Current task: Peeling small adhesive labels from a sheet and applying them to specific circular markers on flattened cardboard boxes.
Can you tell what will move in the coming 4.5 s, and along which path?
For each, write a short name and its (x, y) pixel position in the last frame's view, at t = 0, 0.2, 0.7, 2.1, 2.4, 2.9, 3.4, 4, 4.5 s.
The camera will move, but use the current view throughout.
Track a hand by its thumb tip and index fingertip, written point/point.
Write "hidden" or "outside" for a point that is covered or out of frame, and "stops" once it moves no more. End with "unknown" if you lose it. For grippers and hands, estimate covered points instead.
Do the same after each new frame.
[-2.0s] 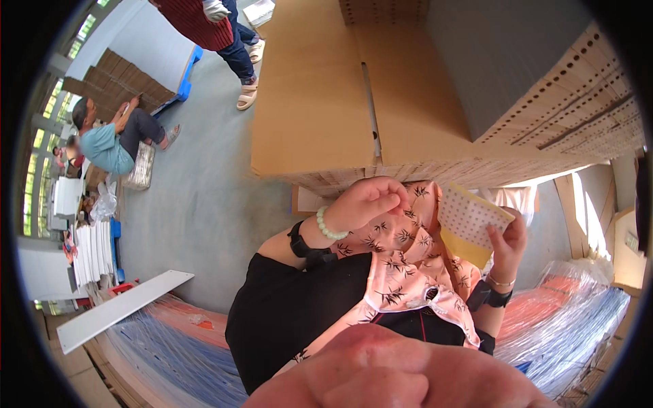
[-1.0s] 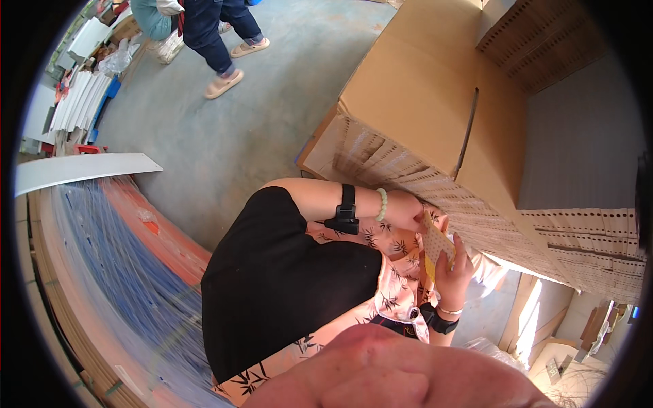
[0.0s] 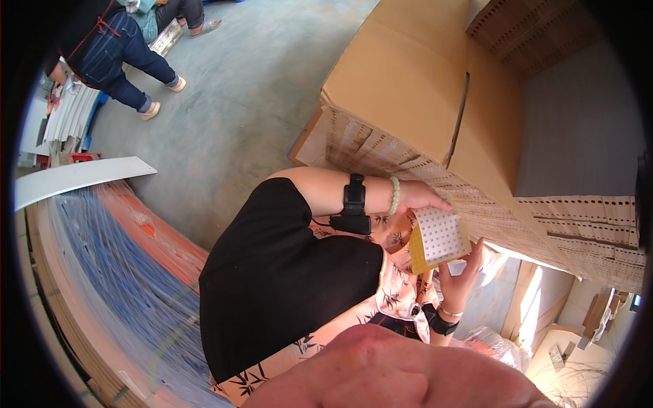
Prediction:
white label sheet with yellow backing: (439, 239) (436, 251) (440, 261) (440, 247) (445, 247) (442, 253) (449, 253) (448, 259) (445, 260)
left hand: (450, 211)/(446, 217) (448, 234)/(443, 231) (453, 249)/(460, 240) (450, 233)/(460, 221) (457, 236)/(465, 221) (460, 242)/(466, 233) (462, 233)/(468, 227) (463, 235)/(466, 234) (456, 240)/(463, 238)
right hand: (440, 259)/(478, 236) (453, 259)/(472, 240) (460, 271)/(473, 252) (452, 253)/(458, 245) (458, 254)/(462, 246) (452, 261)/(458, 252) (459, 269)/(465, 259) (465, 269)/(468, 264) (467, 253)/(474, 252)

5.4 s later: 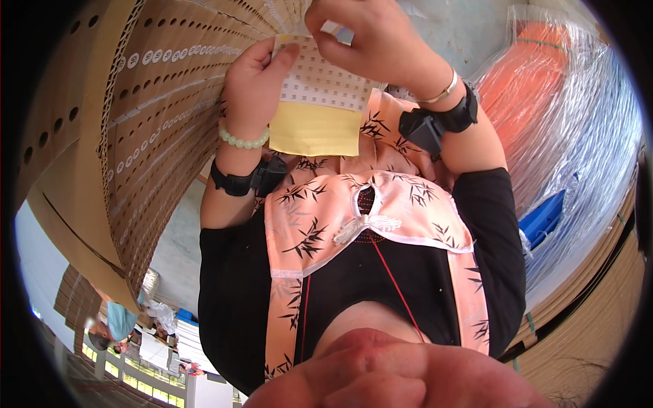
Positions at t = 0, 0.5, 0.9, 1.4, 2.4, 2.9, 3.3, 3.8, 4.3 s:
white label sheet with yellow backing: (320, 98) (268, 140) (270, 143) (268, 141) (267, 142) (285, 131) (311, 115) (311, 76) (291, 81)
left hand: (291, 51)/(295, 43) (219, 119)/(226, 112) (221, 121)/(226, 114) (219, 119)/(225, 113) (216, 120)/(223, 112) (233, 99)/(241, 87) (269, 76)/(278, 63) (274, 38)/(277, 26) (271, 44)/(275, 39)
right hand: (325, 25)/(325, 16) outside outside outside outside outside outside (313, 18)/(320, 2) (287, 33)/(285, 21)

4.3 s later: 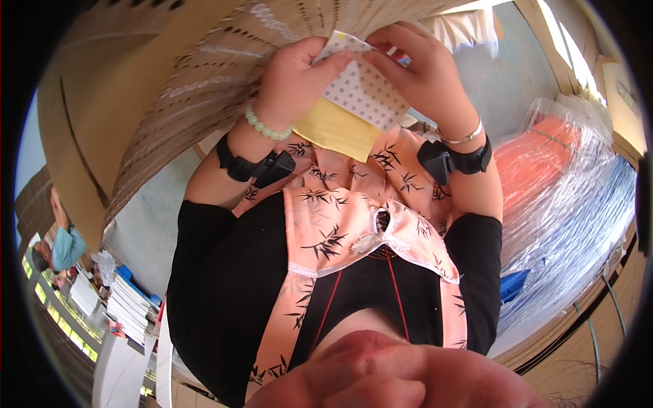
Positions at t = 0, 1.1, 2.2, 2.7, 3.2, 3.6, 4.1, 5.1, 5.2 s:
white label sheet with yellow backing: (351, 99) (366, 111) (294, 140) (294, 134) (300, 135) (303, 132) (309, 129) (345, 121) (346, 120)
left hand: (351, 59)/(354, 56) (373, 66)/(363, 63) (275, 97)/(284, 95) (275, 89)/(284, 87) (278, 91)/(288, 90) (284, 91)/(293, 89) (294, 89)/(303, 84) (348, 88)/(353, 75) (349, 89)/(353, 76)
right hand: (372, 58)/(374, 47) (386, 51)/(388, 49) (424, 12)/(423, 6) outside (421, 4)/(421, 1) (416, 1)/(429, 0) (418, 4)/(439, 8) (363, 81)/(363, 74) (362, 81)/(362, 73)

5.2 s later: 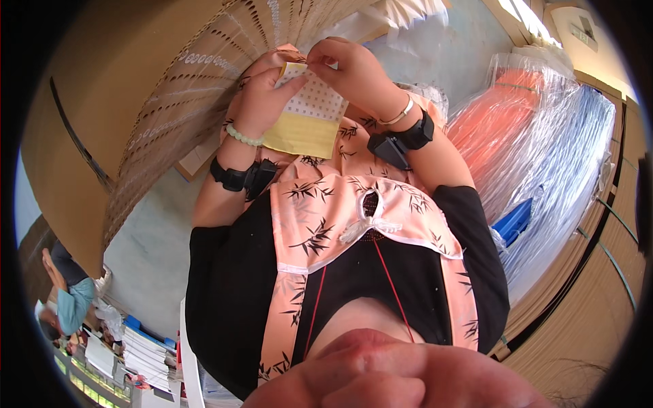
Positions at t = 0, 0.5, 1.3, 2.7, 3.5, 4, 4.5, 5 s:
white label sheet with yellow backing: (308, 110) (309, 109) (296, 112) (284, 115) (296, 110) (301, 109) (299, 109) (293, 111)
left hand: (304, 78)/(306, 65) (300, 79)/(304, 60) (277, 76)/(286, 68) (260, 75)/(268, 70) (275, 75)/(282, 70) (281, 79)/(287, 70) (288, 78)/(294, 57) (281, 78)/(282, 61)
right hand: (315, 67)/(313, 59) (313, 66)/(311, 57) (368, 6)/(369, 1) outside outside outside (311, 60)/(310, 57) (302, 60)/(300, 55)

